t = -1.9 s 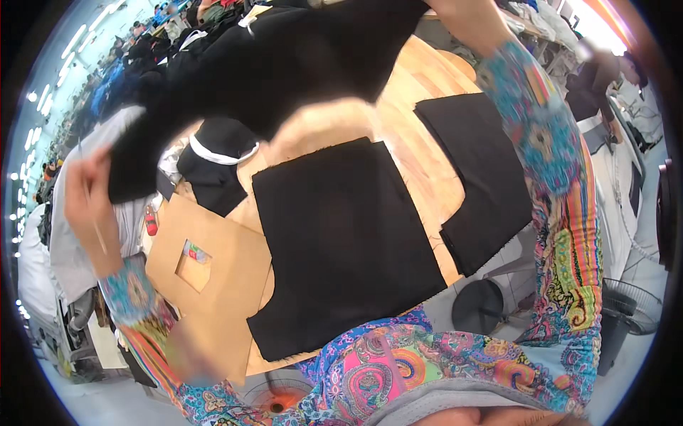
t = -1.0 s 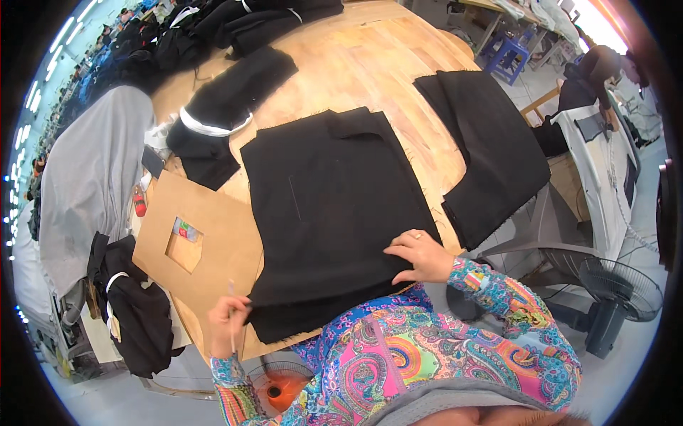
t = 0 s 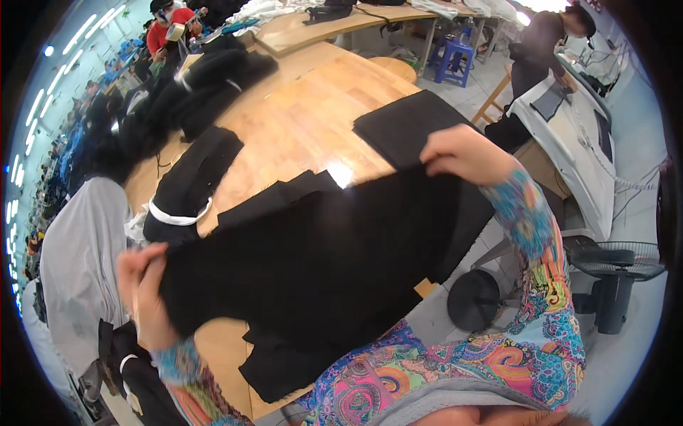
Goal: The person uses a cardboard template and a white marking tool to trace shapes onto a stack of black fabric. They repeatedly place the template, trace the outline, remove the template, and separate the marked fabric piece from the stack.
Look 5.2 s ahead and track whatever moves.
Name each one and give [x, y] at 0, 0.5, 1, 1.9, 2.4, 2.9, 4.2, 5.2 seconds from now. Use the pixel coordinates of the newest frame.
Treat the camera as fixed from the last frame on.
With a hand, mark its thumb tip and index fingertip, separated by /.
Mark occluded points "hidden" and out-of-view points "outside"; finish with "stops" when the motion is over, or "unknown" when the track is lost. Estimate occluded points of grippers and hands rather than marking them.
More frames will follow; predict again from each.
black fabric piece: [315, 256] [374, 80] [440, 155] [445, 167] stops
thin white marking pen: [136, 298] [287, 171] [426, 248] [259, 347] [255, 372] [228, 355] [244, 257] [197, 327]
left hand: [156, 261]/[147, 267] [321, 106]/[314, 108] [428, 240]/[429, 241] [264, 338]/[256, 335] [264, 376]/[264, 377] [229, 340]/[227, 335] [256, 250]/[242, 244] [202, 310]/[191, 312]
right hand: [432, 170]/[426, 160] [480, 19]/[471, 15] [504, 152]/[498, 148] [324, 310]/[312, 287] [323, 325]/[310, 299] [323, 334]/[313, 307] [315, 337]/[307, 310] [318, 352]/[302, 318]

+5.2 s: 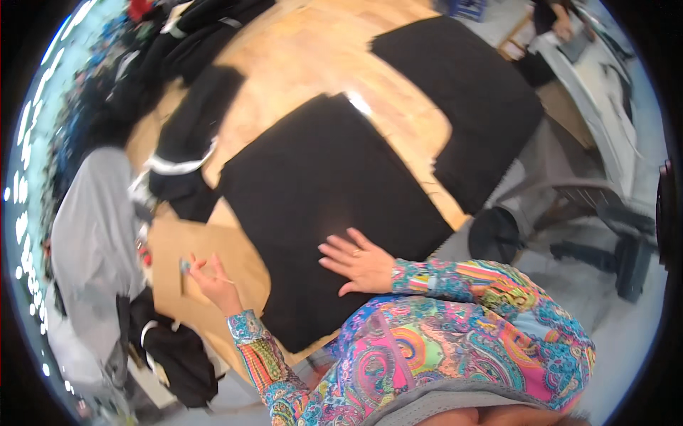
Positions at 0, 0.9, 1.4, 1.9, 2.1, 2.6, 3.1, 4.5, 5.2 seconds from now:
brown cardboard template with cutout: [208, 282] [224, 279] [208, 278] [95, 231] [179, 217] [316, 222] [326, 215] stops
thin white marking pen: [213, 277] [192, 317] [171, 321] [192, 297] [202, 285] [236, 249] [318, 145] [311, 133] [310, 136]
left hand: [217, 257]/[206, 261] [197, 302]/[194, 315] [171, 311]/[167, 317] [83, 371]/[79, 371] [119, 304]/[111, 301] [244, 240]/[235, 239] [317, 128]/[313, 124] [316, 122]/[312, 119] [315, 123]/[311, 117]
right hand: [343, 292]/[326, 256] [318, 251]/[305, 217] [316, 252]/[305, 219] [317, 238]/[315, 188] [367, 207]/[348, 179] [406, 228]/[395, 198] [408, 230]/[399, 197] [414, 248]/[414, 258] [411, 251]/[410, 264]

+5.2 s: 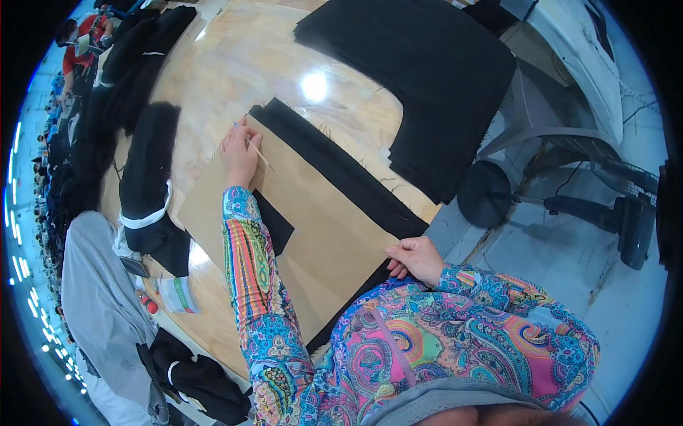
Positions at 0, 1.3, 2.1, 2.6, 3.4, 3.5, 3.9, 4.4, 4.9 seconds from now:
thin white marking pen: [257, 151] [262, 146] [270, 154] [269, 156] [230, 204] [240, 206] [247, 200] [255, 196] [220, 242]
left hand: [258, 136]/[252, 132] [262, 135]/[257, 134] [267, 133]/[253, 131] [267, 133]/[253, 129] [243, 187]/[247, 181] [251, 190]/[253, 185] [260, 189]/[260, 186] [263, 187]/[261, 186] [232, 228]/[231, 227]
right hand: [387, 249]/[389, 260] [398, 240]/[406, 250] [323, 241]/[312, 199] [326, 238]/[312, 199] [338, 214]/[282, 175] [338, 215]/[279, 177] [338, 215]/[275, 180] stops

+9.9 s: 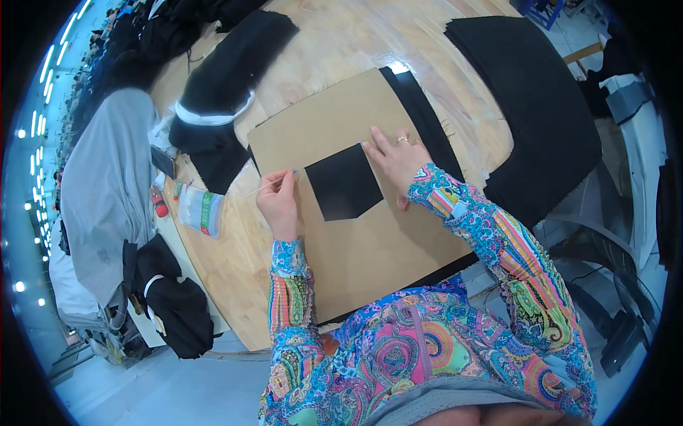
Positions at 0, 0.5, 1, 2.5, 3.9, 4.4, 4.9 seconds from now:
thin white marking pen: [271, 184] [283, 180] [295, 206] [303, 231] [302, 227] [308, 226] [355, 213]
left hand: [289, 172]/[289, 171] [297, 171]/[294, 172] [309, 196]/[305, 197] [317, 221]/[315, 220] [317, 221]/[316, 221] [329, 218]/[329, 218] [373, 204]/[372, 202]

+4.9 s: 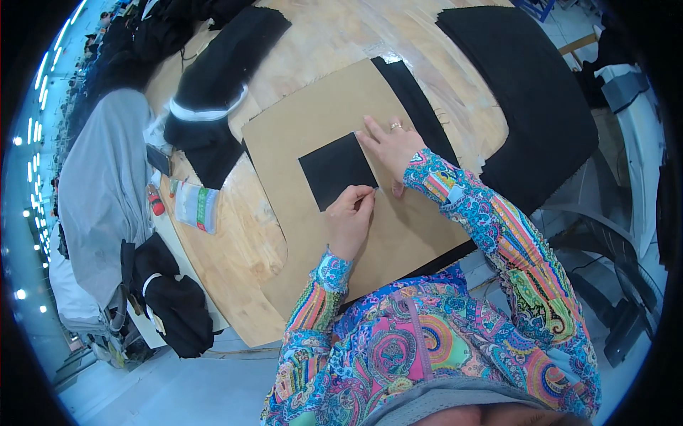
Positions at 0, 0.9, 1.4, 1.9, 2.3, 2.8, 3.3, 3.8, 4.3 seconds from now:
thin white marking pen: [352, 202] [330, 221] [319, 202] [334, 150] [342, 150] [367, 203] [335, 149] [348, 161] [334, 218]
left hand: [370, 193]/[369, 191] [346, 212]/[345, 210] [345, 190]/[343, 190] [347, 139]/[346, 140] [352, 139]/[350, 139] [376, 194]/[376, 193] [343, 140]/[341, 140] [356, 155]/[354, 153] [348, 197]/[346, 193]

